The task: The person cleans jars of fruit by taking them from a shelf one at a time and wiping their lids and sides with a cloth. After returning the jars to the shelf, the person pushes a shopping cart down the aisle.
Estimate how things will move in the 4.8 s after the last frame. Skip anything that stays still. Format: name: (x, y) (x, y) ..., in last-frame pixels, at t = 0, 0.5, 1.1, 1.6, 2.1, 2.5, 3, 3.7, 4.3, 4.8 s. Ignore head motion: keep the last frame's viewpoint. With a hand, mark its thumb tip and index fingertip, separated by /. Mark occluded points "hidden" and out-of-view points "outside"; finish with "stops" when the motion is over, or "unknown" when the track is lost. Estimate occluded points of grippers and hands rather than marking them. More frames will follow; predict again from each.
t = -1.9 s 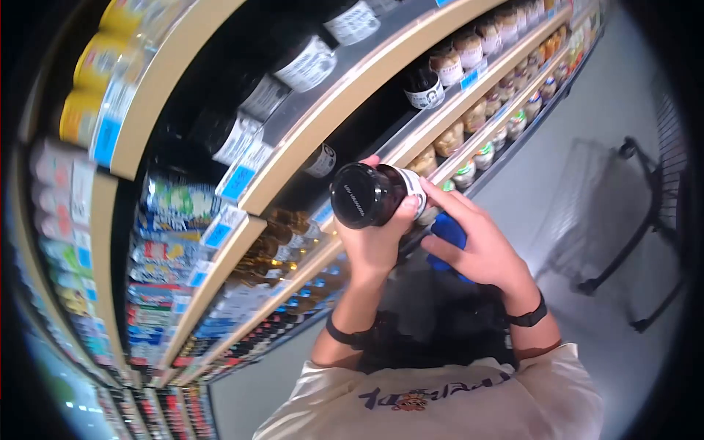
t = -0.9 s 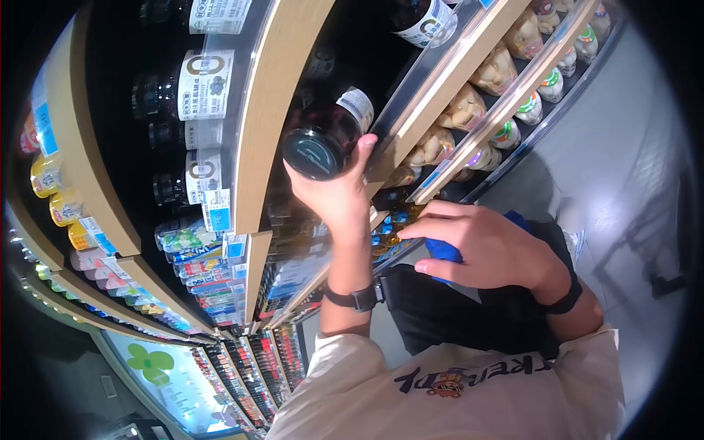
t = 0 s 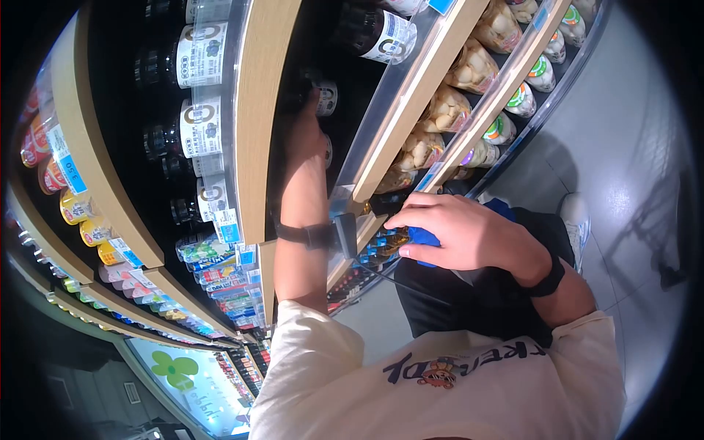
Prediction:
dark fruit jar with black lid: hidden (318, 100) (325, 188) (354, 278) (357, 339) (346, 337) (354, 330) (337, 346) (357, 340) (304, 351)
blue cloth: (425, 238) (430, 229) (451, 192) (329, 312) (308, 299) (314, 340) (378, 316) (308, 331) (338, 330) (303, 388)
left hand: (316, 90)/(300, 84) (329, 99)/(310, 91) (353, 174)/(282, 179) (367, 278)/(333, 285) (396, 320)/(327, 322) (381, 317)/(350, 330) (382, 388)/(313, 357) (386, 367)/(358, 389) (391, 360)/(339, 328) (295, 304)/(306, 319)
right hand: (407, 254)/(397, 226) (410, 246)/(398, 220) (434, 200)/(484, 138) (340, 332)/(315, 291) (303, 320)/(317, 278) (313, 355)/(312, 318) (364, 346)/(372, 263) (295, 344)/(294, 295) (319, 366)/(334, 295) (315, 377)/(304, 390)

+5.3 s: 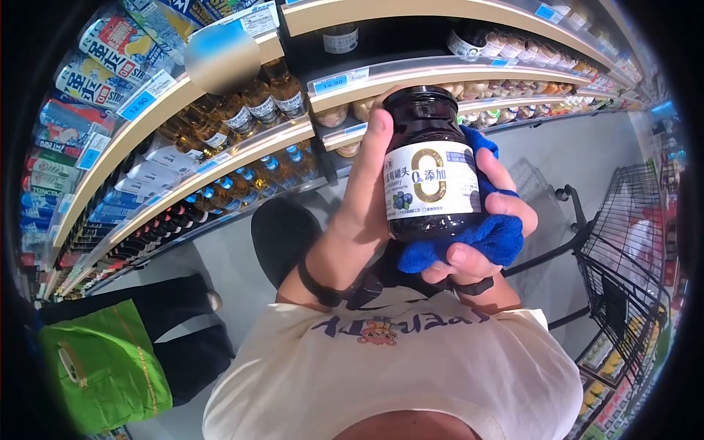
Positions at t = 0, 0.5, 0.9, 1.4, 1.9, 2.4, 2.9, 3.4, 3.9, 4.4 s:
dark fruit jar with black lid: (429, 167) (412, 155) (422, 151) (488, 99) (456, 66) (442, 42) (449, 47) (476, 103) (503, 128) (520, 144)
blue cloth: (479, 233) (458, 179) (457, 191) (485, 137) (490, 118) (486, 113) (486, 113) (504, 99) (503, 102) (519, 124)
left hand: (367, 105)/(433, 102) (440, 188)/(387, 67) (398, 270)/(405, 98) (462, 127)/(435, 90) (454, 103)/(434, 37) (442, 69)/(427, 19) (435, 71)/(445, 24) (455, 104)/(461, 73) (473, 145)/(501, 141) (472, 174)/(513, 127)
right hand: (421, 271)/(439, 260) (443, 195)/(449, 130) (412, 214)/(440, 83) (474, 126)/(495, 90) (485, 108)/(493, 101) (483, 104)/(489, 99) (481, 103)/(487, 98) (503, 96)/(502, 75) (506, 89)/(501, 78) (513, 117)/(515, 94)

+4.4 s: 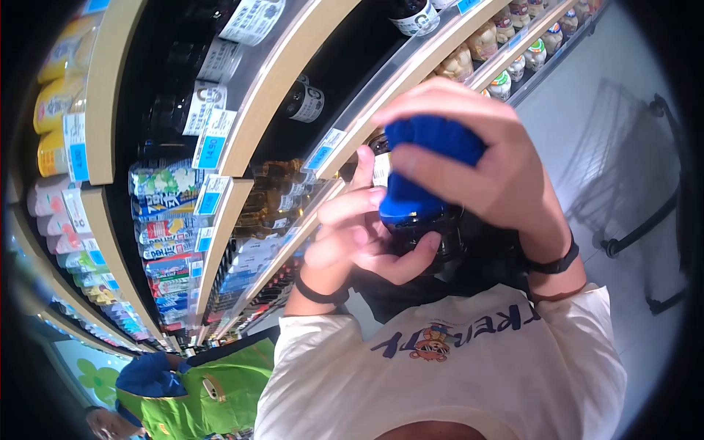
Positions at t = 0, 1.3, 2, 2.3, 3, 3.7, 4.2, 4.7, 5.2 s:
dark fruit jar with black lid: (416, 209) (334, 90) (339, 72) (328, 76) (328, 61) (328, 61) hidden hidden hidden
dark fruit jar with black lid: (414, 14) (414, 14) (414, 14) (414, 14) (414, 14) (414, 14) (414, 14) (413, 13) (410, 45)
blue cloth: (427, 159) (458, 175) (453, 173) (421, 113) (393, 88) hidden hidden (572, 149) (577, 172)
left hand: (425, 232)/(356, 222) (367, 90)/(321, 66) (352, 49)/(334, 48) (348, 64)/(342, 67) (379, 250)/(377, 231) (372, 255)/(371, 236) (357, 135)/(369, 133) (427, 17)/(418, 34) (405, 58)/(381, 11)
right hand: (410, 157)/(392, 121) (446, 176)/(440, 155) (437, 175)/(436, 155) (382, 99)/(394, 89) (319, 48)/(319, 32) (297, 18)/(290, 10) (346, 44)/(336, 36) (585, 125)/(581, 118) (604, 146)/(595, 135)

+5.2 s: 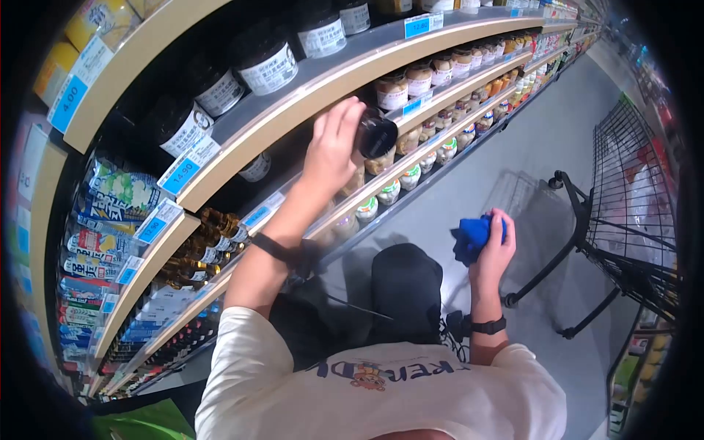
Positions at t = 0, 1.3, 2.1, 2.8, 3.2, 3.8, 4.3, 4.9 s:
dark fruit jar with black lid: (368, 136) (333, 244) (272, 287) (271, 320) (265, 318) (272, 308) (303, 290) (299, 274)
blue cloth: (476, 236) (331, 202) (284, 257) (271, 309) (285, 312) (302, 303) (307, 254) (308, 233)
left hand: (360, 146)/(361, 106) (356, 250)/(298, 222) (279, 284)/(277, 254) (222, 312)/(251, 280) (220, 307)/(251, 281) (231, 295)/(259, 271) (249, 284)/(279, 248) (253, 267)/(278, 240)
right hand: (499, 215)/(492, 209) (338, 204)/(334, 181) (291, 281)/(273, 247) (286, 311)/(261, 311) (283, 322)/(275, 312) (293, 319)/(292, 308) (311, 246)/(295, 244) (293, 236)/(291, 209)

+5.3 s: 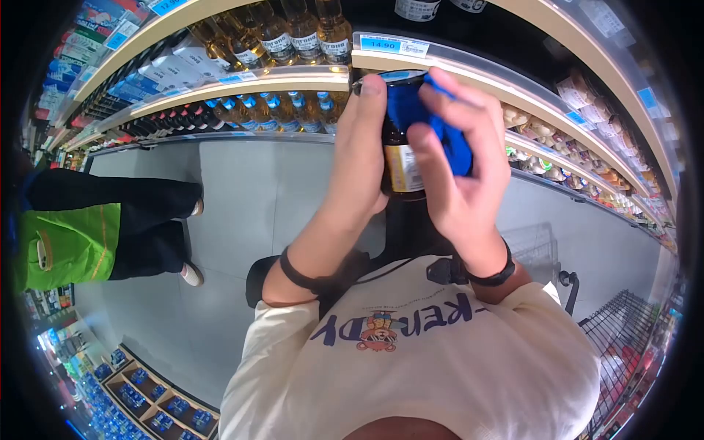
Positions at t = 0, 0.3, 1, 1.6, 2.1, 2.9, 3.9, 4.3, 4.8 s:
dark fruit jar with black lid: (407, 134) (403, 122) (428, 144) (405, 128) (402, 99) (354, 106) (545, 93) (513, 58) (524, 57)
blue cloth: (431, 123) (433, 158) (485, 121) (463, 101) (436, 122) (391, 127) (536, 152) (563, 127) (550, 98)
left hand: (352, 75)/(410, 77) (341, 68)/(425, 78) (366, 86)/(403, 90) (412, 95)/(408, 81) (351, 68)/(401, 65) (280, 68)/(370, 56) (563, 118)/(533, 67) (527, 94)/(513, 42) (510, 78)/(527, 27)
right hand: (416, 132)/(427, 96) (405, 175)/(414, 150) (474, 110)/(477, 100) (441, 100)/(448, 92) (405, 128)/(417, 117) (386, 146)/(380, 121) (521, 134)/(555, 106) (552, 114)/(564, 76) (521, 86)/(556, 39)

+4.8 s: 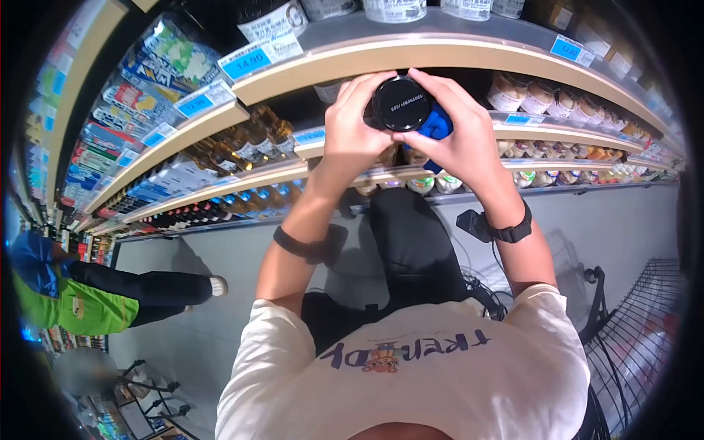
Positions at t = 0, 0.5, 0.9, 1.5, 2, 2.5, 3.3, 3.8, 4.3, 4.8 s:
dark fruit jar with black lid: (399, 106) (376, 137) (383, 155) (341, 162) hidden hidden (363, 117) (366, 109) (366, 97) hidden
blue cloth: (433, 130) (380, 143) (409, 103) (351, 172) (344, 200) (284, 220) (501, 217) (474, 247) (446, 231) (538, 249)
left hand: (404, 127)/(393, 75) (394, 145)/(377, 106) (394, 184)/(372, 120) (368, 169)/(331, 128) (369, 188)/(352, 155) (335, 214)/(303, 190) (396, 130)/(361, 85) (395, 111)/(370, 85) (394, 89)/(369, 100) (409, 101)/(384, 95)
right hand: (407, 133)/(412, 72) (368, 137)/(359, 98) (383, 93)/(387, 59) (343, 172)/(320, 155) (341, 192)/(310, 154) (267, 222)/(233, 188) (477, 217)/(480, 203) (446, 242)/(456, 226) (423, 228)/(430, 215) (517, 239)/(520, 229)

